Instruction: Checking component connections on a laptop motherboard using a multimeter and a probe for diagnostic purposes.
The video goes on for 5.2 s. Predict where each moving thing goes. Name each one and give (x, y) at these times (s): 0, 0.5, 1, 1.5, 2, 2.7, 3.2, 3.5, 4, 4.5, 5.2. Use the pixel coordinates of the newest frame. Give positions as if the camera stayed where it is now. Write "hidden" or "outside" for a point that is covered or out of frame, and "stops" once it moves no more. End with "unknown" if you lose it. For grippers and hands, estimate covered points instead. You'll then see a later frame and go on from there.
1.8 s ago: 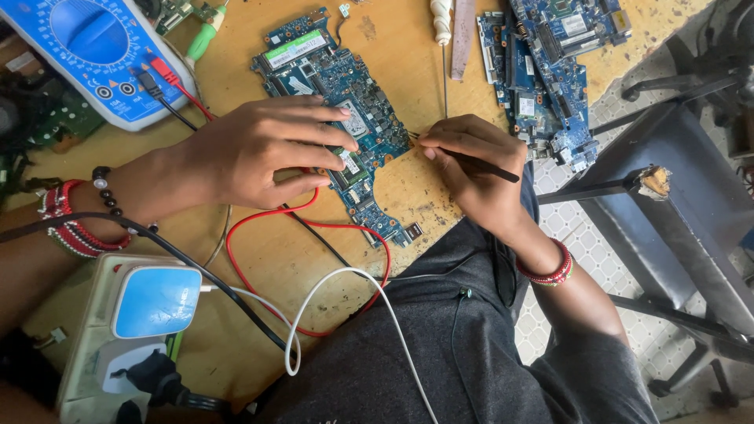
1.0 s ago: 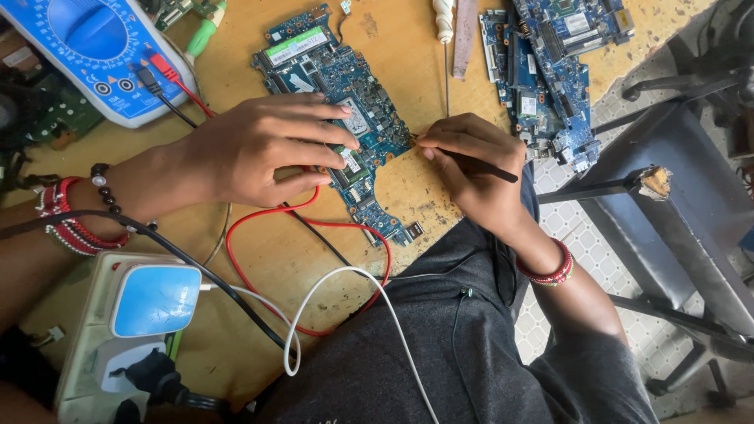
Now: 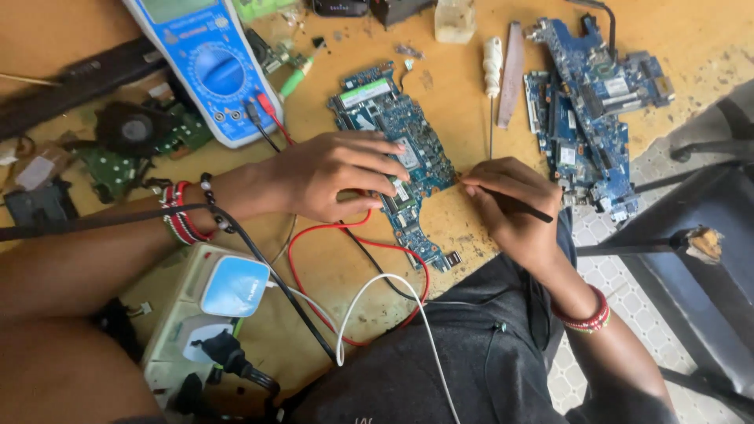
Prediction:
black tweezers: (504, 199) (502, 203) (502, 206) (500, 209) (502, 210) (508, 214) (502, 214) (503, 213) (502, 213) (500, 216) (496, 210)

